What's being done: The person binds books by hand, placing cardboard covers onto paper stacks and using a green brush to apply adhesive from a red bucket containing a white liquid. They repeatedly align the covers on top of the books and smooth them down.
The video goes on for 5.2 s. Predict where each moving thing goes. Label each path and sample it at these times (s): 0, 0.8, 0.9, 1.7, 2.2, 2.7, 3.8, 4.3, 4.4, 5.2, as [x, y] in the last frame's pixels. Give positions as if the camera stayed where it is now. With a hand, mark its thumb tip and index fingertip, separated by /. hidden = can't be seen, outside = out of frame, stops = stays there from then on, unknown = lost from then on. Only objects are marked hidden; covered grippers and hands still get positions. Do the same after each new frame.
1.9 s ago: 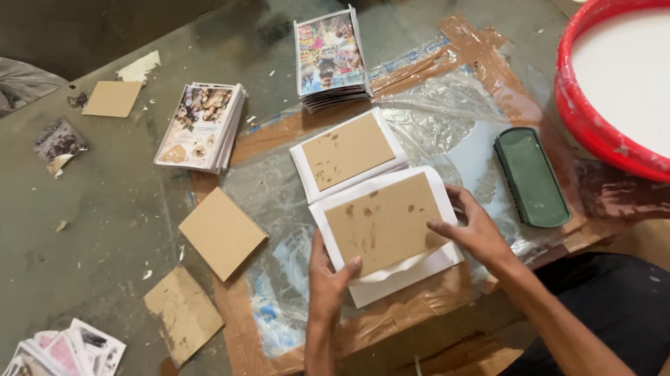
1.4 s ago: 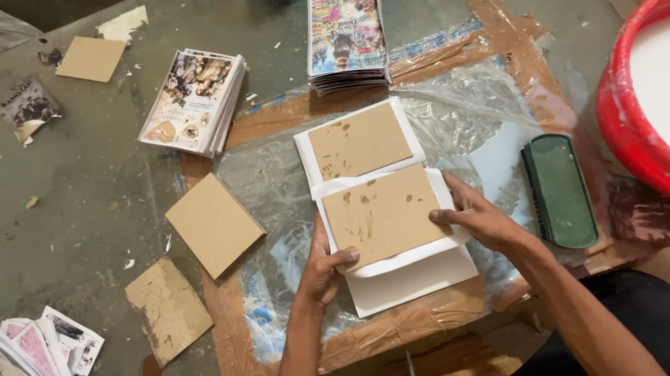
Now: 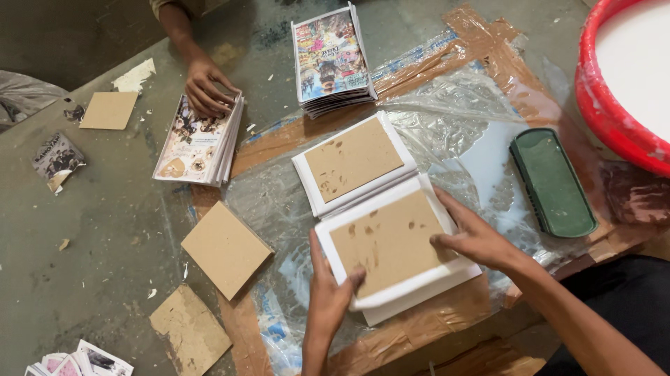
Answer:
green brush: [553, 183] [553, 183] [553, 183] [424, 244] [390, 258] [494, 183] [526, 193] stops
brown cardboard cover: [393, 242] [351, 159] stops
brown cardboard cover: [227, 250] [227, 250] [227, 250] [227, 250] [227, 250] [227, 250] [401, 253] [402, 257] stops
white paper sheet: [394, 244] [352, 161] stops
left hand: [359, 273]/[308, 228] [320, 185]/[264, 168] [339, 223]/[291, 189] [366, 304]/[337, 248] [488, 275]/[469, 255] [298, 287]/[285, 274] [378, 311]/[390, 277] [384, 314]/[393, 280] [385, 312]/[394, 280] [358, 278]/[339, 257]
right hand: [433, 239]/[431, 185] [405, 151]/[428, 110] [453, 155]/[481, 113] [415, 279]/[416, 226] [376, 289]/[394, 230] [484, 216]/[490, 181] [460, 261]/[450, 233] [461, 264]/[449, 237] [458, 261]/[447, 235] [421, 275]/[405, 253]

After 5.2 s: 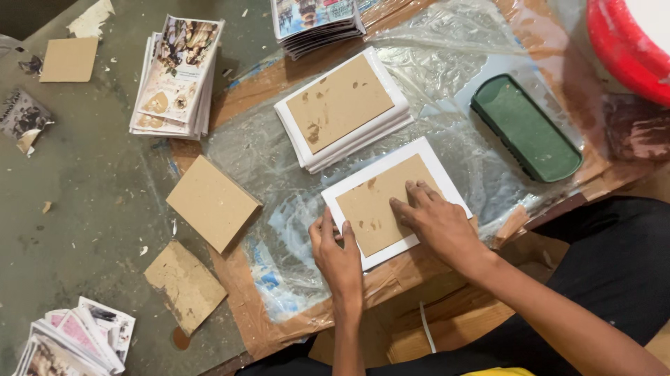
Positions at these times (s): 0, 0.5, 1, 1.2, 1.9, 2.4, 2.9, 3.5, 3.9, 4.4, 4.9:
green brush: [527, 128] [527, 128] [527, 128] [527, 128] [527, 128] [527, 128] [524, 128] [487, 120] [373, 183] [444, 167] [343, 197]
brown cardboard cover: [389, 205] [390, 207] [381, 206] [383, 205] [368, 175] [328, 107] [335, 107] stops
white paper sheet: [394, 204] [394, 206] [384, 205] [383, 203] [370, 177] [328, 109] [335, 110] stops
left hand: [348, 226]/[328, 207] [349, 228]/[336, 211] [347, 217]/[328, 201] [370, 240]/[330, 198] [343, 212]/[309, 170] [306, 140]/[282, 127] [361, 262]/[330, 203] [357, 262]/[328, 204] [361, 261]/[330, 204] [456, 245]/[440, 218] [429, 272]/[422, 248]
right hand: [412, 220]/[395, 199] [408, 221]/[394, 200] [404, 222]/[389, 200] [408, 208]/[409, 174] [414, 174]/[413, 125] [361, 103]/[371, 62] [525, 167]/[533, 122] [483, 149]/[495, 115] [373, 226]/[377, 177] [434, 198]/[451, 141] [350, 235]/[348, 183]

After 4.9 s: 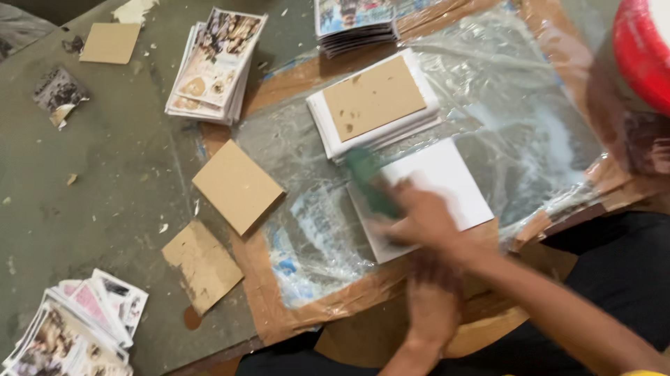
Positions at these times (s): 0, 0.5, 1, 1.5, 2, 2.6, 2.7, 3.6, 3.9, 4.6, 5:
green brush: [375, 188] [545, 136] stops
brown cardboard cover: [238, 187] [235, 181] [404, 189] [416, 197] [419, 202] [231, 194] stops
brown cardboard cover: hidden hidden hidden hidden hidden [420, 211] [415, 210] [409, 207] [409, 206] [380, 102] [382, 104]
white paper sheet: [421, 198] [421, 198] [421, 198] [421, 198] [421, 198] [421, 198] [421, 198] [421, 198] [419, 204] [382, 104] [380, 107]
left hand: [452, 269]/[446, 246] [276, 180]/[256, 192] [369, 241]/[382, 219] [391, 255]/[401, 230] [385, 249]/[397, 227] [279, 229]/[277, 214] [324, 229]/[317, 216] [360, 216]/[353, 216] [374, 223]/[362, 205] [349, 122]/[341, 100] [350, 218]/[303, 182]
right hand: [377, 226]/[378, 177] [490, 185]/[492, 157] [466, 193]/[454, 183] [472, 215]/[455, 183] [461, 206]/[455, 185] [452, 216]/[445, 192] [449, 215]/[439, 194] [432, 224]/[409, 205] [431, 225]/[398, 202] [558, 214]/[548, 185] [534, 172]/[560, 135]

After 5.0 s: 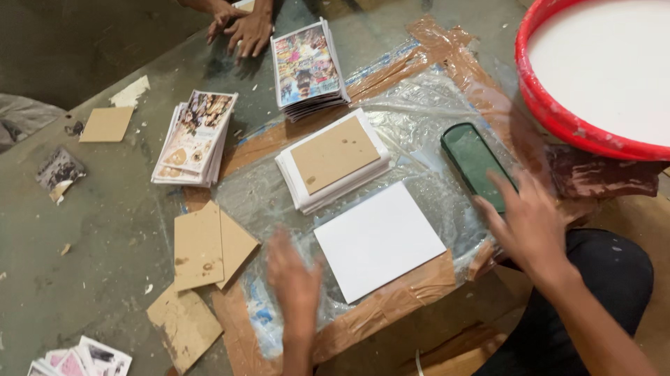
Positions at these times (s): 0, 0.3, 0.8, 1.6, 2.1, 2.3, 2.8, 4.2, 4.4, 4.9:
green brush: [479, 169] [455, 174] [424, 188] [448, 177] [363, 241] [458, 202] [298, 259] [485, 179] stops
brown cardboard cover: [199, 249] [199, 249] [199, 249] [199, 249] [199, 249] [199, 249] [199, 249] [373, 240] stops
left hand: [322, 257]/[277, 227] [357, 297]/[340, 250] [352, 296]/[337, 253] [354, 296]/[337, 250] [349, 287]/[338, 245] [341, 286]/[335, 253] [462, 286]/[443, 256] [360, 295]/[370, 270] [365, 296]/[370, 269] [339, 259]/[325, 248]
right hand: [475, 203]/[490, 169] [449, 202]/[462, 182] [428, 220]/[424, 192] [447, 200]/[452, 174] [357, 270]/[363, 224] [442, 225]/[454, 186] [304, 294]/[306, 248] [416, 244]/[416, 221] [419, 245]/[418, 223] [387, 247]/[382, 223]

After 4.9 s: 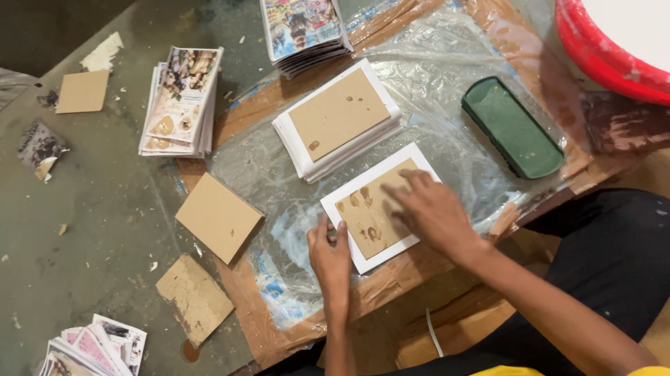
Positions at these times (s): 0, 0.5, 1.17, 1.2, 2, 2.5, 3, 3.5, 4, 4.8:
green brush: [513, 127] [513, 127] [513, 127] [513, 127] [513, 127] [513, 127] [368, 207] [376, 200] [498, 121] [501, 122]
brown cardboard cover: [383, 208] [383, 208] [378, 209] [378, 210] [337, 109] [328, 118] stops
white paper sheet: [385, 207] [385, 207] [381, 208] [381, 209] [338, 111] [329, 121] stops
left hand: [343, 226]/[327, 215] [345, 214]/[317, 197] [327, 208]/[322, 206] [326, 208]/[321, 205] [316, 142]/[273, 102] [347, 225]/[298, 191] [365, 262]/[336, 207] [481, 226]/[477, 194] [334, 266]/[328, 241] [291, 151]/[270, 140]
right hand: [396, 211]/[389, 186] [397, 224]/[383, 201] [393, 223]/[381, 199] [392, 223]/[381, 199] [512, 193]/[502, 165] [496, 154]/[514, 110] [372, 242]/[365, 190] [361, 232]/[378, 175] [458, 150]/[491, 106] [389, 102]/[401, 73]

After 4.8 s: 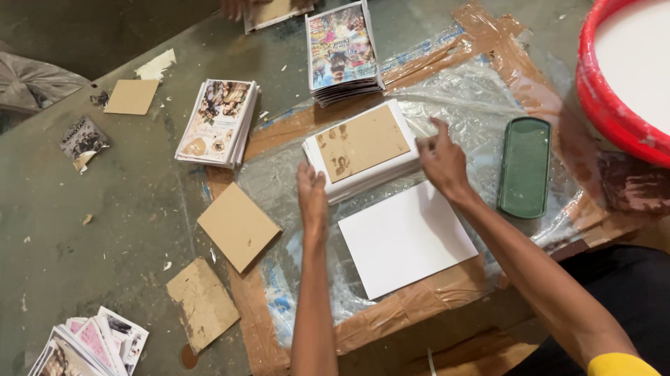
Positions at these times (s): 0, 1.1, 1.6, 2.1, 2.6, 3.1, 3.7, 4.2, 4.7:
brown cardboard cover: [239, 227] [406, 239] [402, 235] [401, 238] [401, 241] [401, 241] [401, 241] [398, 244] [362, 155]
white paper sheet: [407, 239] [407, 239] [407, 239] [407, 239] [407, 239] [407, 239] [407, 239] [399, 246] [363, 158]
left hand: [322, 172]/[303, 160] [375, 290]/[387, 255] [379, 286]/[384, 257] [378, 263]/[362, 251] [374, 247]/[347, 230] [353, 242]/[342, 235] [367, 259]/[350, 241] [365, 252]/[342, 235] [335, 197]/[290, 147]
right hand: [420, 138]/[434, 114] [447, 246]/[443, 220] [455, 244]/[439, 215] [445, 238]/[438, 223] [427, 255]/[422, 234] [434, 253]/[403, 231] [436, 252]/[403, 228] [434, 253]/[408, 230] [514, 237]/[507, 211]

